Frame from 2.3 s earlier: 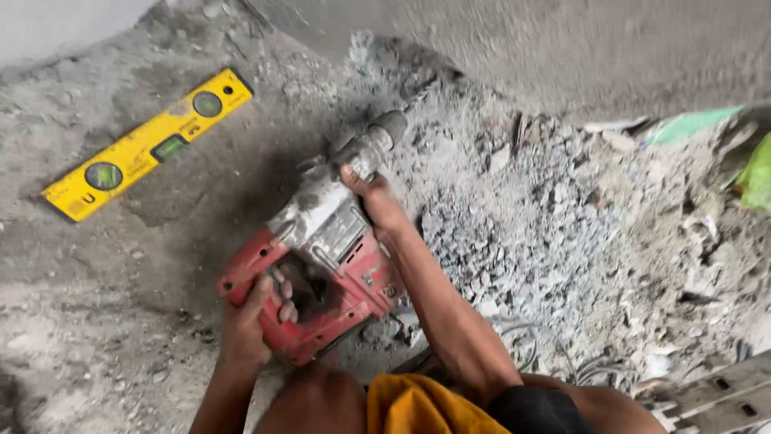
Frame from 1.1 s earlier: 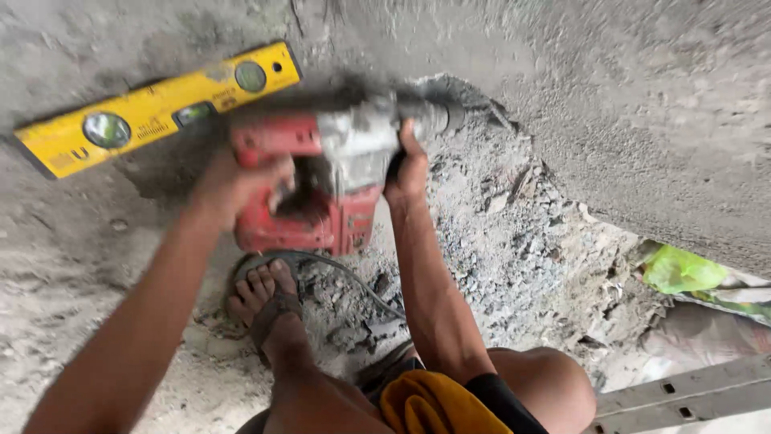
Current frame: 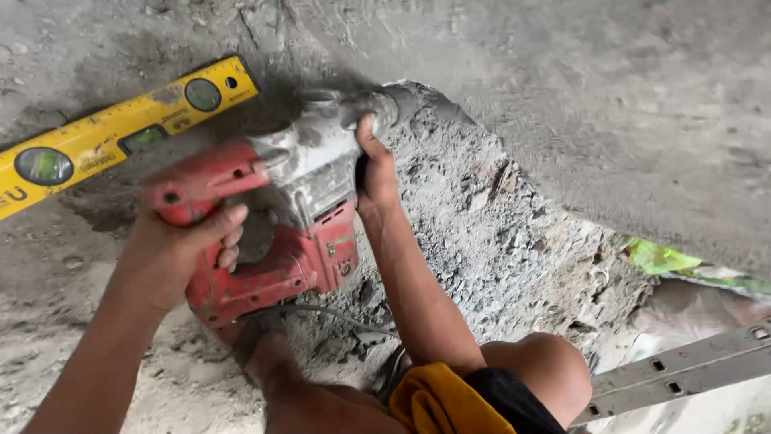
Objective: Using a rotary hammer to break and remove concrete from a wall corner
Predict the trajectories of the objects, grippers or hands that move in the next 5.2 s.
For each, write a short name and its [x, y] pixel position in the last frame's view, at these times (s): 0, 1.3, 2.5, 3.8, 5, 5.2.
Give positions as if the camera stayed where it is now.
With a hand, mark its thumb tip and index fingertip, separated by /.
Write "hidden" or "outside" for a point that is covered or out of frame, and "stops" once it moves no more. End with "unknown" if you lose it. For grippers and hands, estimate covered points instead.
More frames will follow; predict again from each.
red and silver rotary hammer: [301, 193] [297, 271] [292, 232] [357, 274] [341, 309] [368, 316]
left hand: [241, 203]/[244, 186] [249, 345]/[250, 353] [232, 266]/[235, 279] [329, 399]/[269, 420] [303, 407]/[299, 350] [330, 410]/[329, 346]
right hand: [362, 112]/[333, 111] [326, 200]/[313, 176] [311, 146]/[315, 153] [432, 185]/[393, 168] [377, 216]/[344, 201] [391, 231]/[364, 209]

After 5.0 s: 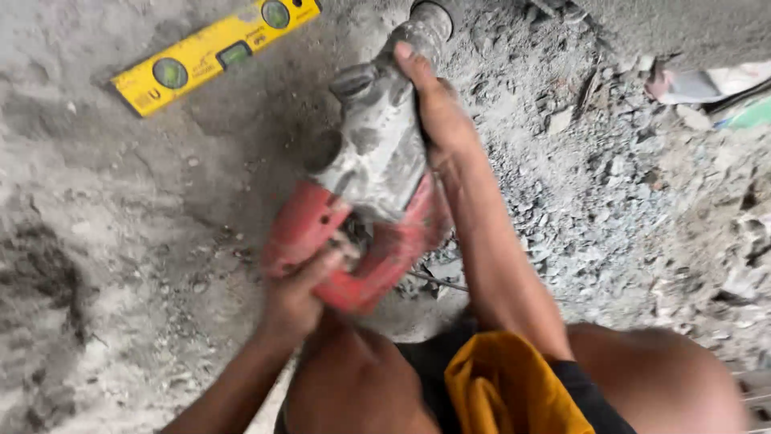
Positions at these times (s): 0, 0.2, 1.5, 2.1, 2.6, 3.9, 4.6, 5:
red and silver rotary hammer: [371, 166] [403, 186] [406, 186] [402, 177] [388, 122] [387, 142] [446, 177] [543, 192]
left hand: [336, 255]/[337, 214] [367, 273]/[370, 226] [388, 305]/[382, 263] [368, 232]/[370, 211] [378, 190]/[366, 175] [362, 228]/[359, 215] [450, 310]/[455, 261] [558, 247]/[534, 226]
right hand: [393, 51]/[372, 68] [409, 69]/[397, 87] [418, 120]/[405, 120] [396, 75]/[397, 91] [421, 20]/[393, 44] [404, 79]/[387, 82] [474, 130]/[464, 131] [546, 241]/[540, 224]

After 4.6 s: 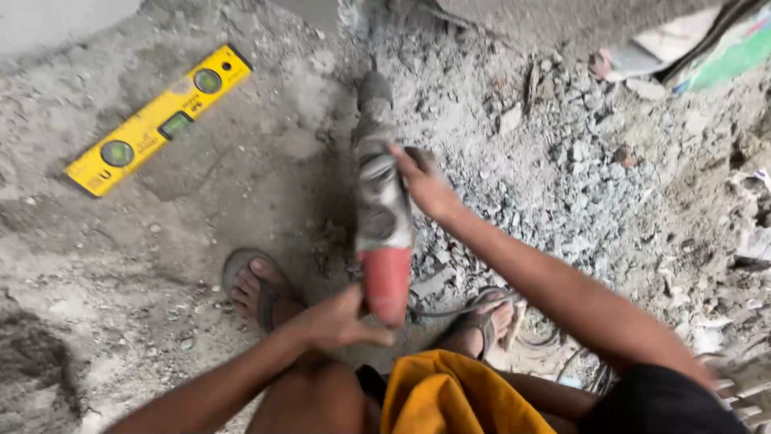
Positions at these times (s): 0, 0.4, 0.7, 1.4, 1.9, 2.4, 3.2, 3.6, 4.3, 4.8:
red and silver rotary hammer: [382, 203] [492, 198] [473, 208] [511, 199] [477, 181] [515, 173] [533, 212] [511, 184] [528, 215] [528, 180]
left hand: [401, 336]/[408, 284] [510, 252]/[491, 234] [495, 155]/[454, 165] [544, 183]/[493, 178] [537, 162]/[468, 160] [527, 145]/[471, 134] [571, 193]/[507, 189] [541, 152]/[486, 149] [576, 193]/[511, 185] [563, 156]/[509, 154]
right hand: [397, 154]/[401, 154] [505, 246]/[504, 229] [493, 263]/[493, 242] [543, 234]/[534, 215] [499, 217]/[485, 215] [562, 205]/[545, 191] [558, 258]/[556, 239] [543, 211]/[542, 207] [542, 264]/[548, 244] [559, 214]/[552, 206]

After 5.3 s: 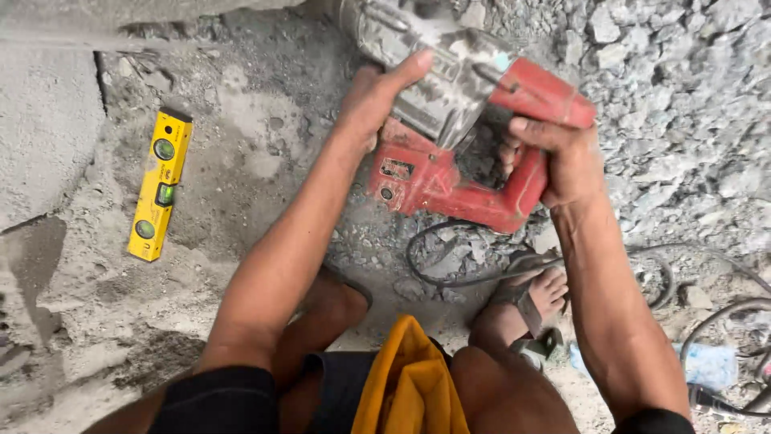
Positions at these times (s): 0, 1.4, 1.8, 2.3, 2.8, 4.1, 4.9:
red and silver rotary hammer: [452, 102] [450, 152] [476, 102] [442, 118] [409, 143] [423, 194] [430, 216]
left hand: [425, 64]/[420, 66] [421, 102]/[415, 100] [406, 54]/[425, 51] [438, 71]/[407, 94] [431, 84]/[378, 100] [374, 166]/[384, 110] [384, 157]/[392, 131]
right hand: [509, 133]/[513, 104] [481, 215]/[504, 201] [518, 141]/[533, 110] [496, 154]/[504, 160] [462, 177]/[466, 181] [462, 261]/[472, 251] [468, 306]/[473, 264]

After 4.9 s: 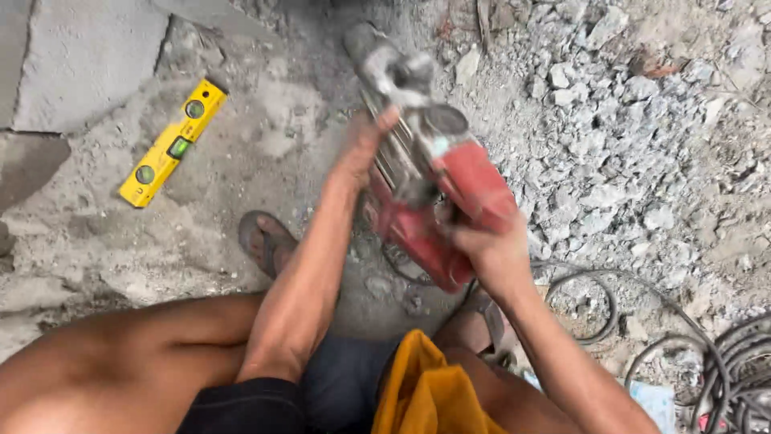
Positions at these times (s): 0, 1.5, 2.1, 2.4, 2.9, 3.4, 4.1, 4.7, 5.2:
red and silver rotary hammer: [422, 157] [466, 101] [476, 85] [469, 75] [577, 107] [459, 141] [467, 66] [417, 151] [433, 163]
left hand: [394, 105]/[401, 102] [457, 67]/[418, 96] [468, 51]/[426, 85] [441, 21]/[417, 55] [511, 103]/[534, 79] [457, 101]/[420, 129] [449, 24]/[419, 55] [437, 102]/[399, 121] [452, 136]/[406, 145]
right hand: [444, 222]/[452, 191] [531, 156]/[515, 135] [535, 116]/[530, 120] [525, 84]/[520, 85] [645, 145]/[616, 105] [508, 190]/[501, 172] [516, 86]/[508, 77] [450, 189]/[455, 183] [468, 223]/[467, 204]

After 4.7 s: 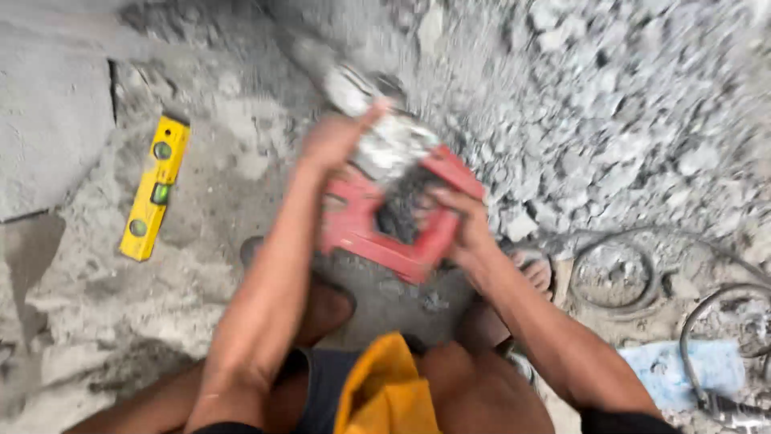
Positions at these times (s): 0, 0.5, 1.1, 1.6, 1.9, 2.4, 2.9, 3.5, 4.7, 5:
red and silver rotary hammer: [383, 163] [403, 173] [345, 148] [391, 86] [394, 172] [419, 161] [335, 100] [314, 96] [226, 223] [287, 213]
left hand: [390, 105]/[361, 128] [413, 145]/[373, 155] [364, 109]/[319, 121] [376, 44]/[363, 71] [397, 113]/[378, 139] [407, 124]/[386, 145] [290, 100]/[317, 53] [306, 71]/[336, 41] [245, 257]/[254, 248] [239, 240]/[258, 242]
right hand: [427, 199]/[434, 188] [456, 232]/[453, 208] [397, 192]/[393, 199] [440, 119]/[438, 96] [441, 217]/[441, 186] [478, 228]/[479, 196] [371, 204]/[397, 208] [312, 199]/[325, 169] [217, 243]/[233, 223] [289, 122]/[309, 141]

